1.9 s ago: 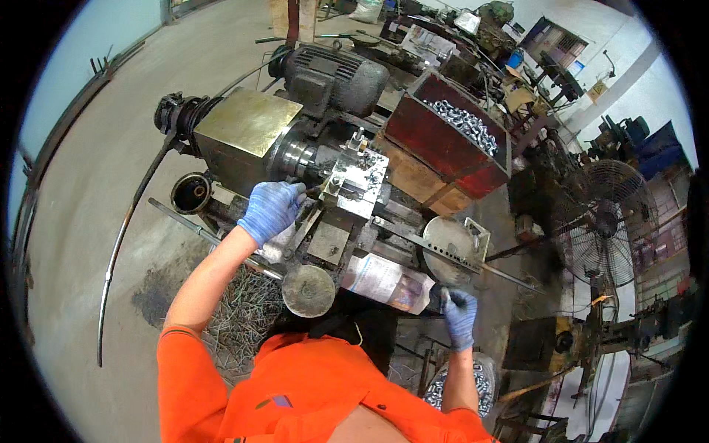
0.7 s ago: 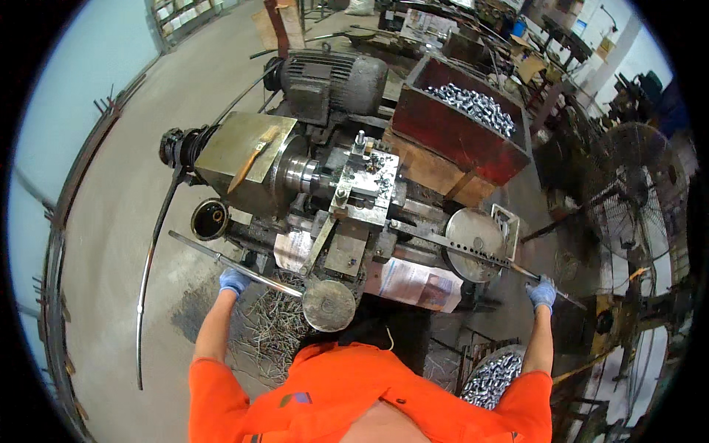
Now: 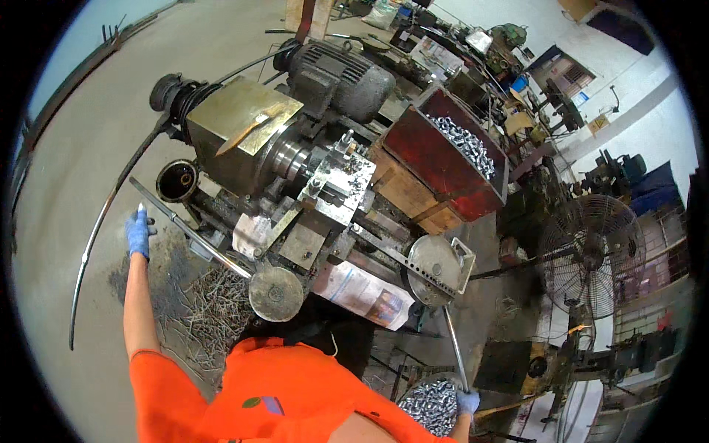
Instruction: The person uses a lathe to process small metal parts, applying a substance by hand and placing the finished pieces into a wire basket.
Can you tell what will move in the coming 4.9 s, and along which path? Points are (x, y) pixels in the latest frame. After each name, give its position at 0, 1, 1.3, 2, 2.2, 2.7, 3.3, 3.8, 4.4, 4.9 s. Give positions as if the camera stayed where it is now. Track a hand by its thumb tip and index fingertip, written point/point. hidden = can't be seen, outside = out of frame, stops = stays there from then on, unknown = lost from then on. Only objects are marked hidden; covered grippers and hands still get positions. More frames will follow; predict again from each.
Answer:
steel feed lever with disc: (458, 354) (451, 358) (449, 358) (447, 358) (447, 358) (446, 359) (444, 359) (443, 362) (439, 371) (439, 364)
left hand: (144, 206)/(148, 212) (162, 194)/(163, 201) (160, 195)/(161, 201) (160, 193)/(162, 199) (160, 194)/(162, 198) (159, 193)/(163, 198) (157, 194)/(161, 198) (156, 196)/(158, 198) stops
right hand: (460, 388)/(464, 391) (451, 406)/(458, 410) (448, 406)/(457, 411) (449, 408)/(455, 413) (447, 408)/(453, 413) (443, 412)/(452, 415) (443, 411)/(450, 416) (441, 413)/(450, 414) (438, 413)/(442, 419) (432, 383)/(446, 383)

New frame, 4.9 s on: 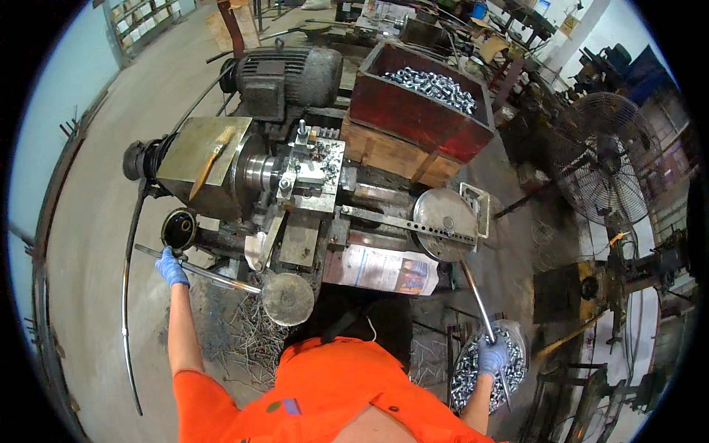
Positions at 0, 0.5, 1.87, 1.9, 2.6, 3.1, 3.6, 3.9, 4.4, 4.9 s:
long curved clamping lever: (124, 288) (124, 288) (124, 288) (124, 288) (142, 256) (145, 241) (144, 244) (144, 245) (143, 248) (145, 265)
steel feed lever with disc: (486, 321) (518, 251) (518, 242) stops
small metal part: hidden (285, 180) hidden hidden (273, 174) (408, 90) hidden hidden hidden hidden
small metal part: hidden hidden hidden hidden hidden hidden hidden (485, 335) (488, 336) (458, 237)
left hand: (168, 245)/(172, 250) (175, 245)/(180, 250) (140, 266)/(140, 262) (120, 263)/(120, 259) (155, 267)/(153, 270) (157, 258)/(153, 262) (150, 250)/(152, 261) (152, 242)/(152, 249) (150, 255)/(146, 264) (157, 261)/(156, 263)
right hand: (484, 342)/(498, 338) (519, 251)/(532, 247) (274, 191)/(291, 178) (264, 191)/(283, 179) (255, 192)/(270, 179) (382, 92)/(401, 80) (445, 316)/(453, 316) (485, 333)/(492, 338) (484, 333)/(492, 343) (467, 243)/(460, 235)

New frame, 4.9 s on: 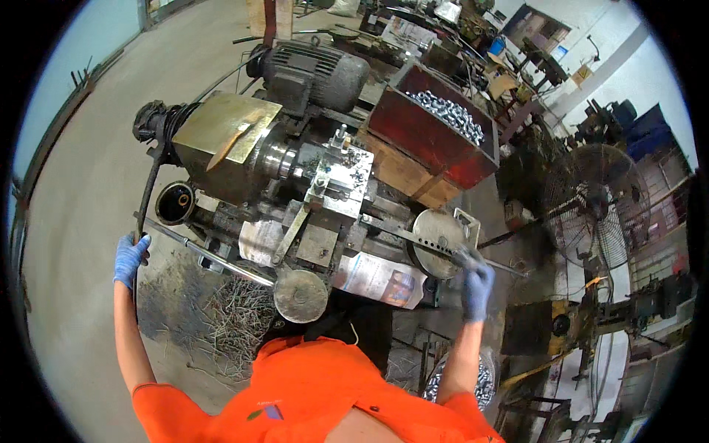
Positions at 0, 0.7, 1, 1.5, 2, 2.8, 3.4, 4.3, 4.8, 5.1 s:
wooden-handled brush: (234, 141) (234, 141) (234, 141) (234, 141) (229, 145) (271, 124) (296, 168) (303, 173) (223, 141) (225, 134)
long curved clamping lever: (137, 238) (135, 263) (135, 274) (100, 246) (109, 260) stops
small metal part: (458, 256) (290, 156) (284, 157) (294, 158) (299, 170) stops
left hand: (147, 236)/(145, 238) (142, 296)/(133, 292) (140, 307)/(131, 308) (88, 269)/(86, 265) (228, 159)/(215, 133) (272, 130)/(260, 132) (292, 181)/(289, 174) (294, 185)/(291, 180) (217, 152)/(214, 138) (214, 160)/(211, 139)
right hand: (466, 262)/(460, 254) (272, 164)/(297, 164) (276, 150)/(293, 159) (281, 155)/(297, 162) (349, 235)/(357, 232) (414, 293)/(416, 290) (420, 296)/(421, 294) (426, 300)/(428, 299) (434, 298)/(438, 297) (467, 276)/(470, 279)

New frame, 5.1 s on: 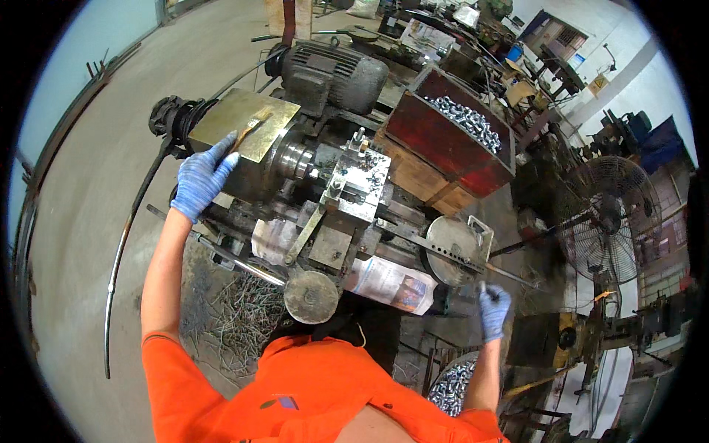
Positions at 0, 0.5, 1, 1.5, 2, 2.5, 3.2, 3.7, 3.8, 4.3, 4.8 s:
steel feed lever with disc: (513, 277) (513, 287) (496, 324) (486, 337) (483, 339) (480, 339) (479, 340) (479, 346) stops
lathe carriage with tool block: (358, 183) (358, 183) (362, 180) (353, 181) (355, 182) (357, 181) (362, 183) (369, 183) (364, 182) (371, 184) (377, 185)
left hand: (234, 157)/(232, 136) (205, 263)/(199, 262) (202, 252)/(200, 242) (181, 209)/(183, 225) (181, 212)/(184, 222) (190, 219)/(195, 228) stops
right hand: (480, 286)/(483, 289) (499, 292)/(515, 283) (500, 339)/(506, 342) (491, 382)/(498, 385) (487, 384)/(494, 388) (484, 384)/(492, 389) (483, 389)/(488, 392) (483, 389)/(488, 394) (479, 389)/(485, 393) (476, 394)/(481, 396) (474, 393)/(479, 399)

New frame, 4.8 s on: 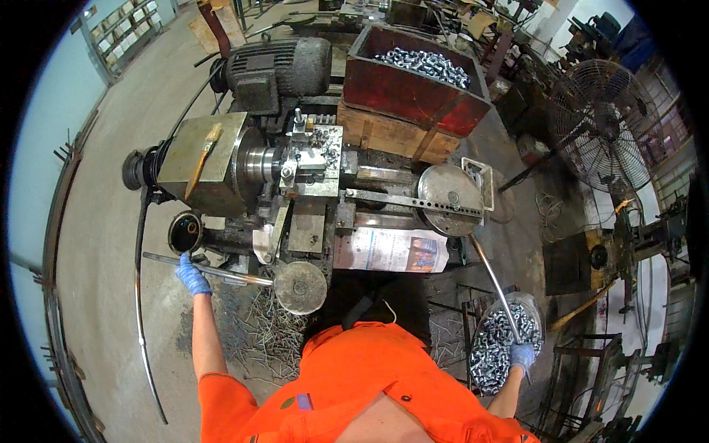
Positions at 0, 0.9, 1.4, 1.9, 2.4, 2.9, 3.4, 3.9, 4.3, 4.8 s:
wooden-handled brush: (203, 161) (203, 161) (203, 161) (203, 161) (203, 161) (203, 161) (203, 161) (203, 161) (203, 163) (272, 186)
long curved clamping lever: (137, 297) (137, 297) (137, 297) (137, 297) (137, 297) (137, 297) (157, 277) (143, 307) stops
steel feed lever with disc: (501, 297) (498, 292) (524, 218) stops
small metal part: hidden hidden (286, 164) (286, 164) (286, 164) (286, 160) (280, 163) (300, 155) hidden hidden
left hand: (185, 251)/(192, 251) (185, 250)/(191, 252) (191, 251)/(198, 256) (228, 269)/(223, 264) (234, 273)/(230, 273) (125, 292)/(126, 298) (170, 297)/(161, 303) (163, 219)/(149, 207) (201, 180)/(193, 167) (268, 199)/(267, 190)
right hand: (515, 344)/(522, 348) (499, 309)/(509, 308) (521, 219)/(535, 213) (489, 270)/(498, 268) (471, 216)/(478, 212) (260, 185)/(282, 167) (262, 187)/(279, 169) (279, 157)/(302, 147) (385, 112)/(397, 87) (437, 227)/(443, 217)

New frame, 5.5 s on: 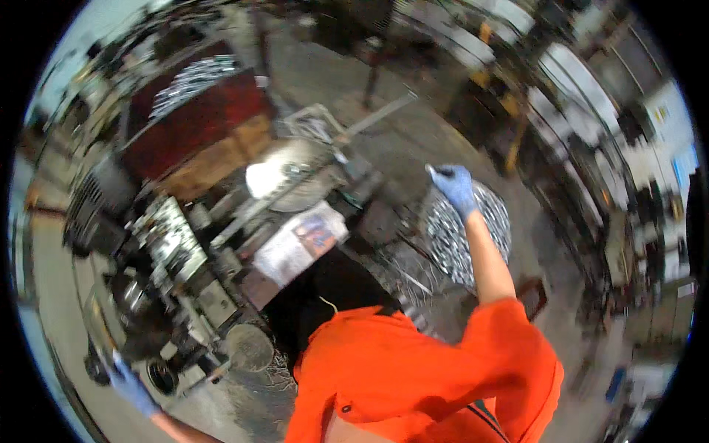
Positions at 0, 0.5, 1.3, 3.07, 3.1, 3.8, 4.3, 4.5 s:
long curved clamping lever: (154, 413) (133, 383) (180, 440) outside stops
steel feed lever with disc: (379, 114) (379, 114) (379, 114) (379, 114) (379, 114) (390, 117) (423, 167) (429, 174)
lathe carriage with tool block: (172, 238) (172, 238) (172, 238) (172, 238) (172, 238) (216, 202) (193, 227) (193, 228)
small metal part: hidden (441, 199) (382, 187) (132, 312) (132, 312) (132, 312) hidden hidden
left hand: (114, 356)/(101, 351) (144, 392)/(145, 390) (155, 406)/(157, 403) (190, 427)/(188, 428) (197, 422)/(197, 422) (197, 395)/(191, 394) (173, 382)/(180, 385) (174, 385)/(180, 388)
right hand: (428, 172)/(437, 173) (435, 205)/(443, 199) (400, 170)/(393, 168) (149, 251)/(157, 241) (156, 243)/(164, 236) (392, 130)/(392, 112) (462, 185)/(476, 181) (478, 199)/(488, 193)

